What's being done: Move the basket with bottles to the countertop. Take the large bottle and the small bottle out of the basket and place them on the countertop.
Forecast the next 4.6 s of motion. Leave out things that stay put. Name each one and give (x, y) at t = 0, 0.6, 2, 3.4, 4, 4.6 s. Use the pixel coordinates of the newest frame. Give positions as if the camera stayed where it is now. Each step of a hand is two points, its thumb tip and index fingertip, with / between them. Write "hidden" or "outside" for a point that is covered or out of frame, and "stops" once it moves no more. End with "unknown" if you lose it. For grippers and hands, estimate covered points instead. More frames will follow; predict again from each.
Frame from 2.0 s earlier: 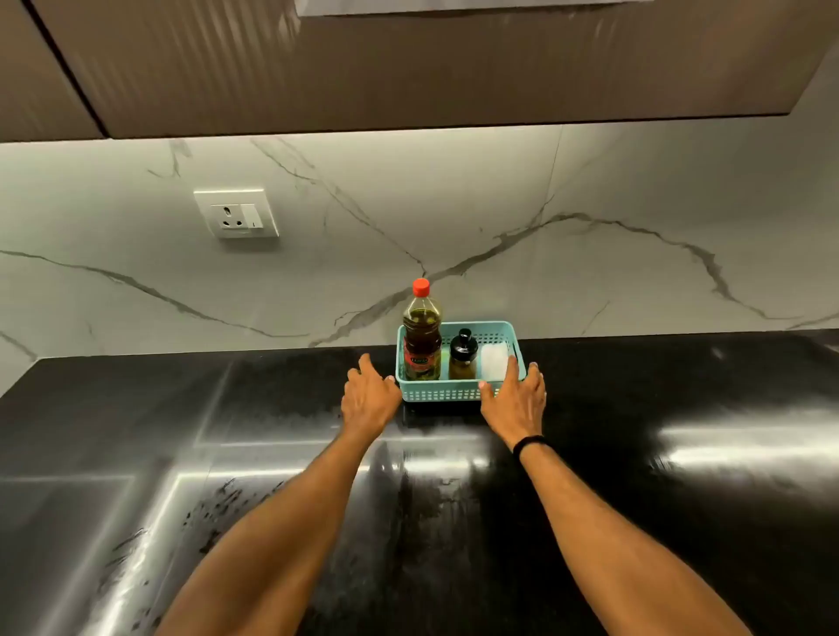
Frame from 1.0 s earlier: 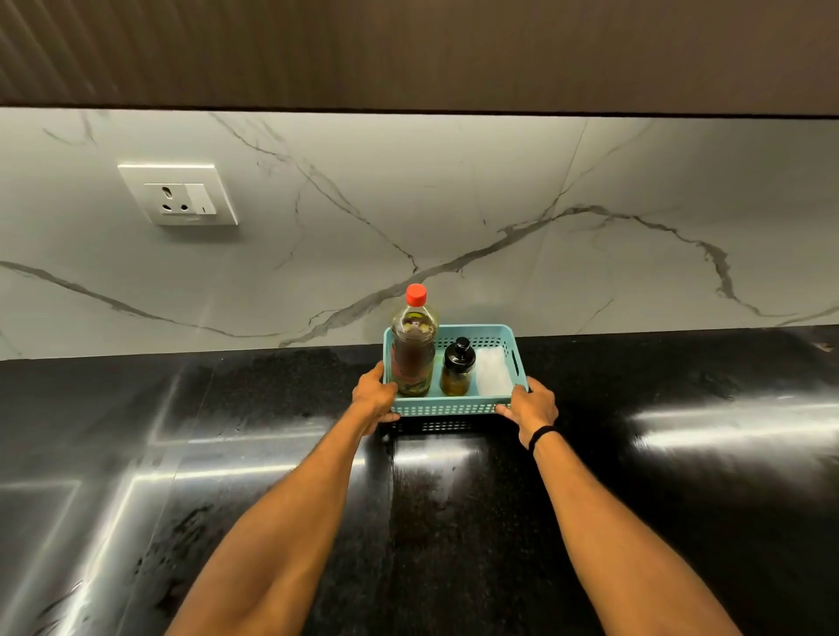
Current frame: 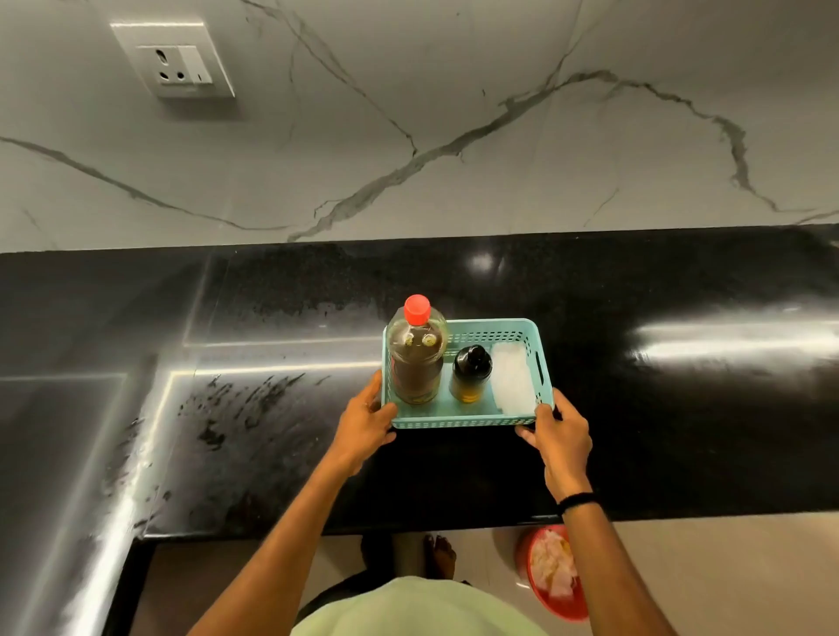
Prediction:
teal plastic basket: (467, 374) (468, 414) stops
large plastic oil bottle: (416, 359) (416, 359) (416, 404) stops
small glass bottle: (469, 383) (469, 383) (469, 383) (467, 425) stops
black bottle cap: (473, 362) (473, 362) (473, 362) (476, 407) (465, 408) (465, 408)
small red bottle cap: (417, 307) (417, 307) (415, 358) (417, 361) (415, 361) (410, 354)
left hand: (395, 406)/(395, 363) (391, 454)/(390, 404) (404, 421)/(394, 375) (403, 421)/(393, 373) (404, 421)/(396, 374) (400, 418)/(389, 373)
right hand: (541, 407)/(538, 384) (549, 455)/(545, 426) (468, 415)/(476, 369) (470, 413)/(478, 392) (425, 431)/(433, 367) (426, 429)/(421, 368)

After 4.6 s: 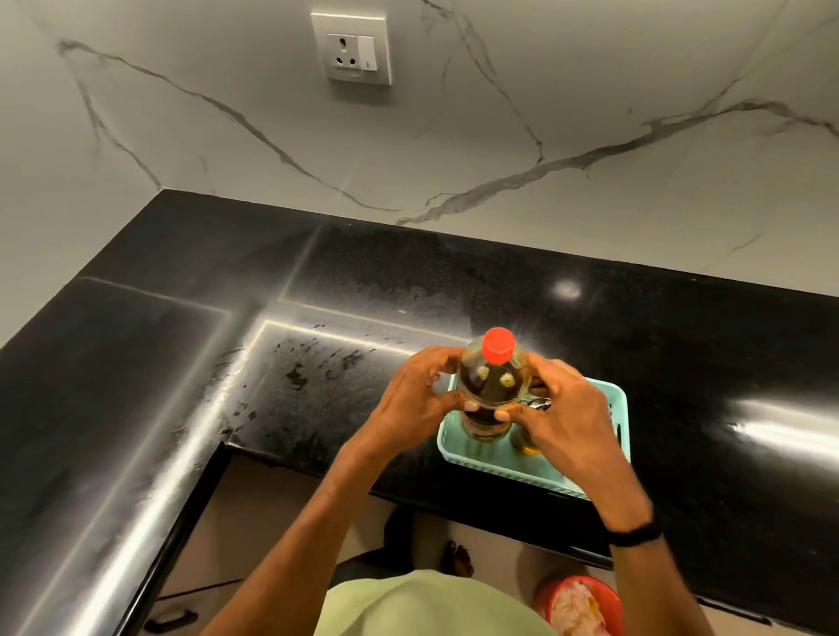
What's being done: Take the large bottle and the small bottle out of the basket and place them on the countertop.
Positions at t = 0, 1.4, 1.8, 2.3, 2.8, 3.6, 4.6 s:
large plastic oil bottle: (490, 391) (281, 344) stops
small glass bottle: (528, 437) (528, 437) (528, 437) (528, 437) (537, 432) (473, 378) (371, 384)
black bottle cap: (534, 414) (534, 414) (534, 414) (534, 414) (544, 423) (479, 366) (374, 374)
small red bottle cap: (498, 344) (264, 300) (245, 294) stops
left hand: (474, 401)/(473, 357) (253, 351)/(257, 314) (214, 311)/(215, 248) (462, 391)/(472, 349) (524, 444)/(530, 402) (463, 385)/(470, 344) (359, 387)/(371, 353)
right hand: (498, 418)/(506, 360) (264, 351)/(278, 313) (293, 346)/(328, 305) (559, 426)/(591, 417) (522, 452)/(542, 413) (468, 404)/(479, 352) (370, 400)/(379, 365)

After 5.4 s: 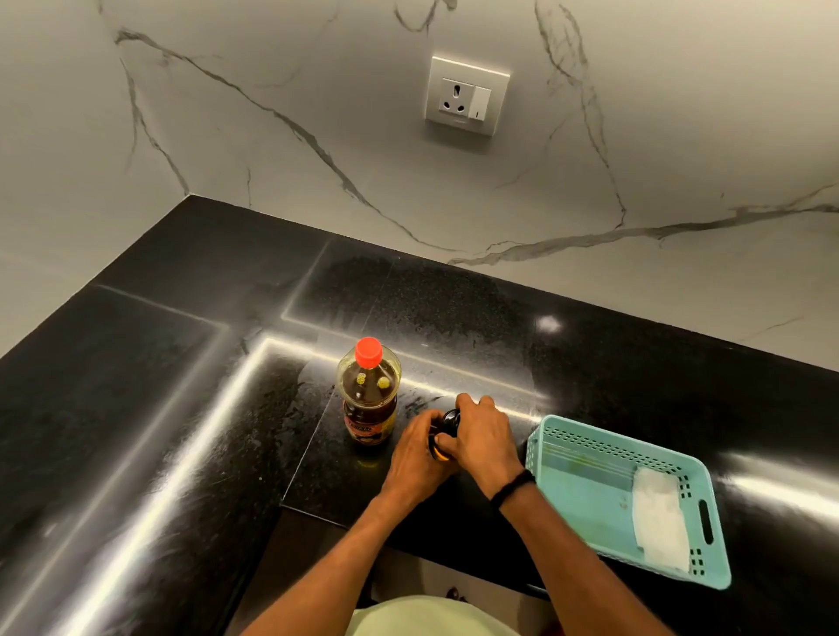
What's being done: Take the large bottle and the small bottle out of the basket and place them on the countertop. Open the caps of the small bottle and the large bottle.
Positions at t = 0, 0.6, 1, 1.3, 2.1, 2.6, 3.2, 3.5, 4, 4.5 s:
black bottle cap: (450, 424) (449, 426) (448, 431) (451, 423) (490, 440) (461, 503) stops
left hand: (463, 454)/(448, 420) (466, 457)/(450, 420) (466, 459)/(451, 419) (463, 456)/(450, 422) (454, 469)/(435, 412) (391, 474)/(388, 437) (375, 462)/(371, 437) (370, 429)/(318, 393) (396, 403)/(354, 359) (395, 403)/(355, 359)
right hand: (439, 437)/(459, 408) (443, 453)/(449, 403) (456, 446)/(437, 415) (439, 438)/(453, 402) (474, 461)/(487, 418) (447, 520)/(467, 478) (439, 510)/(472, 466) (406, 397)/(438, 359) (343, 351)/(380, 346) (365, 358)/(355, 328)

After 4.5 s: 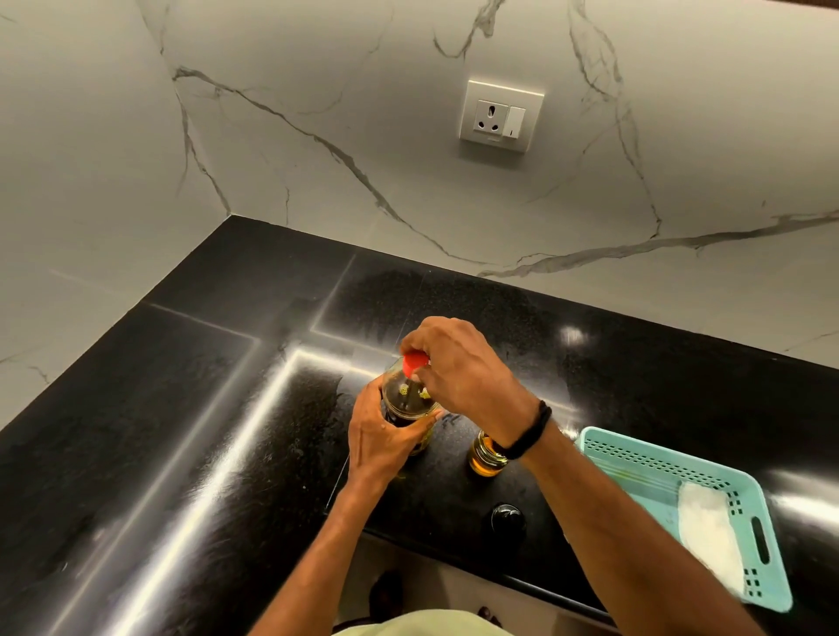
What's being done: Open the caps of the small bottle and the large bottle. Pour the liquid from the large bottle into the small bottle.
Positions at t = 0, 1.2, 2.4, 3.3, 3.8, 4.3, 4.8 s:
small red bottle cap: (414, 361) (592, 423) (579, 465) stops
left hand: (440, 413)/(399, 370) (448, 412)/(411, 373) (456, 433)/(434, 383) (437, 443)/(438, 393) stops
right hand: (414, 369)/(402, 340) (586, 431)/(592, 420) (588, 478)/(588, 467) stops

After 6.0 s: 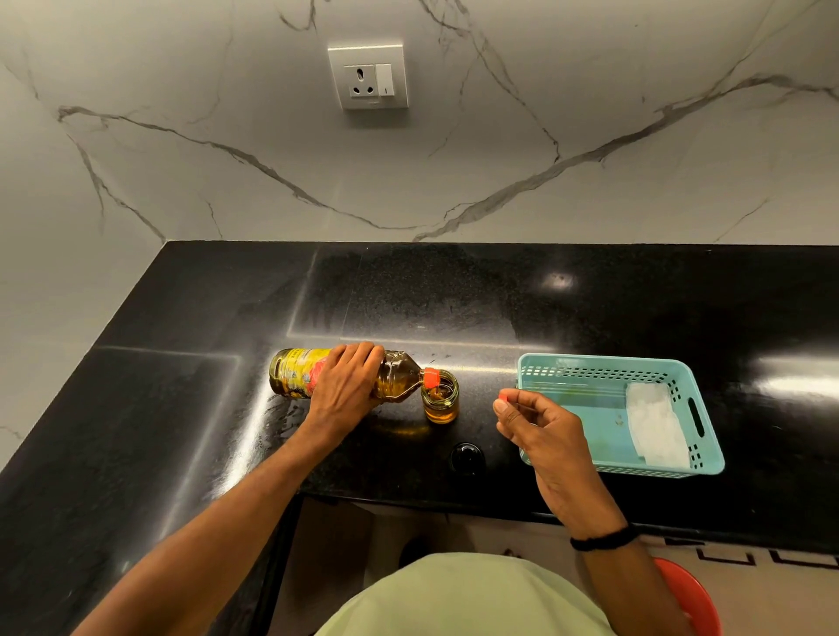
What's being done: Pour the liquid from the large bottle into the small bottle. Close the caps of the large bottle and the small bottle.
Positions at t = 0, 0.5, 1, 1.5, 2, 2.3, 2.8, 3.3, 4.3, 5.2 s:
large plastic oil bottle: (347, 374) (348, 374) (348, 375) (348, 375) (347, 376) (347, 378) (351, 381) (357, 383) (385, 370) (362, 367)
small red bottle cap: (503, 395) (504, 395) (504, 395) (504, 395) (502, 394) (502, 394) (502, 395) (493, 397) (451, 322) (354, 324)
left hand: (381, 405)/(378, 356) (382, 405)/(379, 356) (382, 405)/(380, 358) (381, 406)/(380, 357) (381, 406)/(379, 359) (380, 407)/(378, 360) (390, 402)/(381, 358) (394, 400)/(378, 358) (401, 392)/(378, 346) (384, 376)/(348, 340)
right hand: (498, 403)/(501, 393) (499, 404)/(501, 394) (499, 404)/(501, 393) (498, 403)/(502, 393) (497, 403)/(499, 393) (497, 403)/(500, 392) (496, 404)/(499, 393) (487, 404)/(489, 392) (438, 335)/(442, 313) (337, 324)/(330, 312)

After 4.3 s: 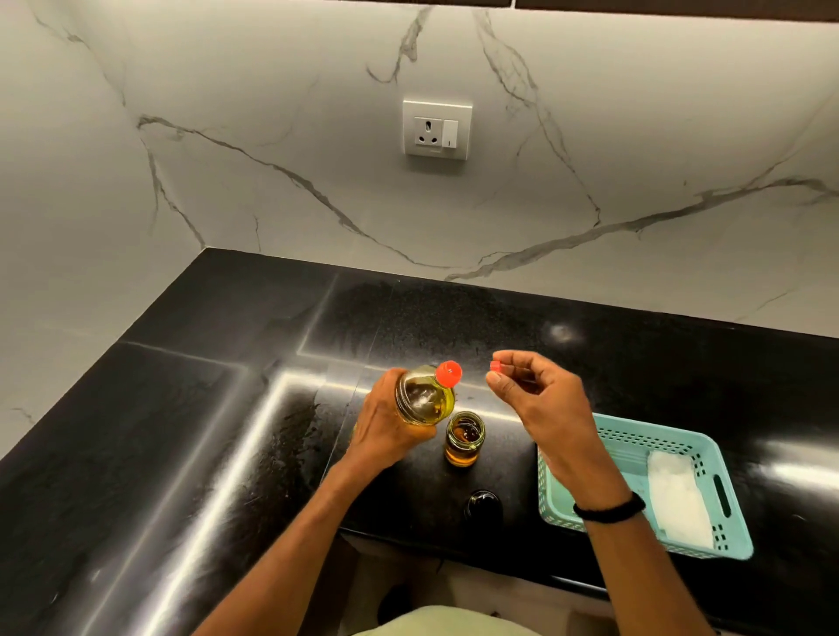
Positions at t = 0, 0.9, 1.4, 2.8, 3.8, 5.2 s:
large plastic oil bottle: (417, 404) (394, 398) (384, 402) (381, 408) stops
black bottle cap: (482, 506) (482, 506) (482, 506) (474, 512) (462, 422) (460, 428)
small red bottle cap: (496, 366) (395, 354) (379, 361) stops
left hand: (432, 428)/(415, 379) (418, 410)/(387, 370) (409, 414)/(381, 373) (372, 449)/(410, 456) (446, 456)/(456, 424) (440, 445)/(451, 427)
right hand: (488, 378)/(493, 357) (388, 353)/(380, 340) (374, 364)/(375, 347) (473, 526)/(475, 480) (463, 442)/(452, 407) (463, 448)/(449, 406)

